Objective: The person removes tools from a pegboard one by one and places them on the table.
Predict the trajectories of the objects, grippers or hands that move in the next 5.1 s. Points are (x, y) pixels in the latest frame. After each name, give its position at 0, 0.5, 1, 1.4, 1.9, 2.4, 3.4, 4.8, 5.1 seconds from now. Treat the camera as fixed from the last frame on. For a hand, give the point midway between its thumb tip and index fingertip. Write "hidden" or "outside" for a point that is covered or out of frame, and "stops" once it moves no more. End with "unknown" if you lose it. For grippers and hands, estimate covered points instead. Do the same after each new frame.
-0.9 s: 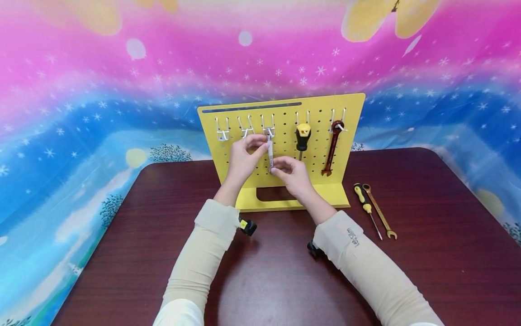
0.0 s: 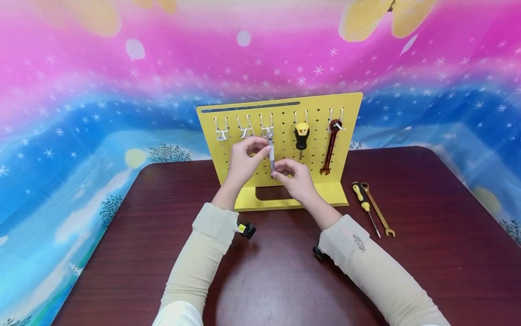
small silver wrench: (272, 153) (274, 154) (279, 159) (288, 165) (302, 173) (319, 180) (343, 196) (345, 224) (345, 227)
left hand: (273, 144) (275, 145) (280, 149) (289, 155) (303, 159) (320, 165) (345, 177) (346, 205) (345, 208)
right hand: (275, 171) (276, 172) (284, 176) (294, 182) (308, 191) (325, 198) (351, 212) (352, 239) (353, 242)

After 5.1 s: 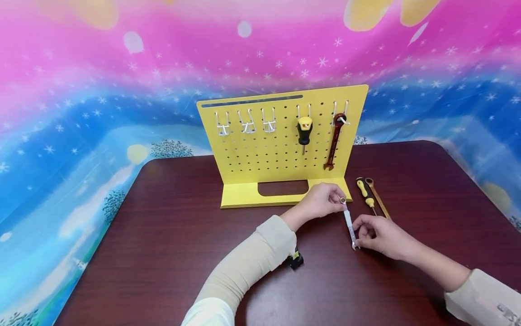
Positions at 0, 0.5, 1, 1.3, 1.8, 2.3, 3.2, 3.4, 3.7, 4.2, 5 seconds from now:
left hand: (349, 205) (348, 210) (345, 210) (341, 210) (319, 192) (293, 156) (302, 131) (303, 130) (303, 129) (306, 130) (307, 132)
right hand: (357, 239) (354, 242) (354, 242) (354, 241) (353, 222) (338, 187) (313, 154) (310, 150) (307, 151) (308, 152) (309, 157)

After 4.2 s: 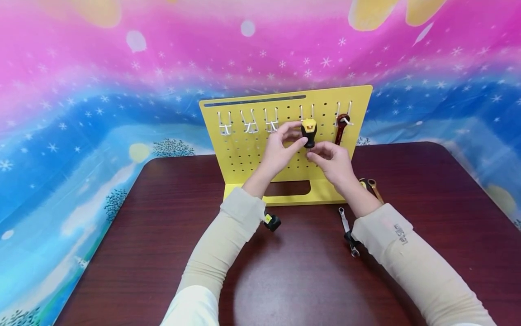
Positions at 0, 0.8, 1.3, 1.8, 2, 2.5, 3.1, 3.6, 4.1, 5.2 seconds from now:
stubby black and yellow screwdriver: (309, 136) (309, 139) (311, 142) (312, 147) (312, 149) (313, 157) (314, 169) (318, 181) (321, 191) (324, 219)
left hand: (309, 130) (310, 133) (311, 135) (314, 141) (313, 142) (313, 151) (314, 162) (318, 174) (322, 184) (324, 211)
right hand: (311, 153) (311, 158) (312, 161) (315, 167) (315, 170) (323, 167) (325, 175) (328, 184) (331, 188) (334, 215)

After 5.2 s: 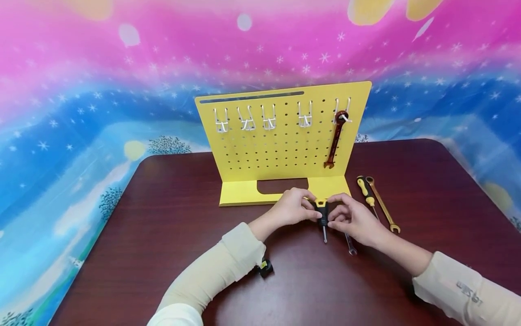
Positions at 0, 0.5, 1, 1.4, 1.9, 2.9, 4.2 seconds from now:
left hand: (322, 209) (322, 214) (323, 215) (321, 212) (319, 188) (333, 137) (340, 128)
right hand: (332, 214) (332, 218) (334, 219) (338, 213) (348, 189) (341, 161) (339, 164)

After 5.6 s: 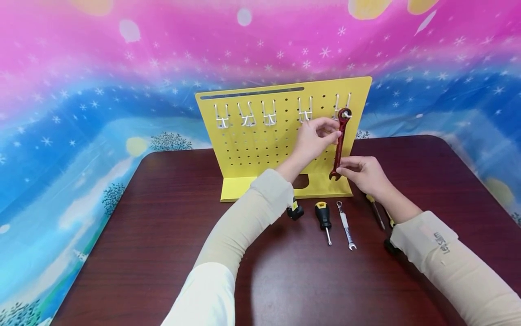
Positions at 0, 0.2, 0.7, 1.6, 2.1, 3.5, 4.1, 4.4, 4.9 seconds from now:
red combination wrench: (339, 144) (341, 145) (342, 146) (346, 146) (342, 153) (300, 206) (297, 219) (297, 222) (295, 227)
left hand: (345, 129) (345, 130) (346, 132) (351, 131) (346, 136) (301, 189) (297, 201) (295, 205) (294, 209)
right hand: (339, 166) (340, 167) (341, 169) (345, 171) (341, 178) (307, 232) (305, 246) (306, 249) (305, 253)

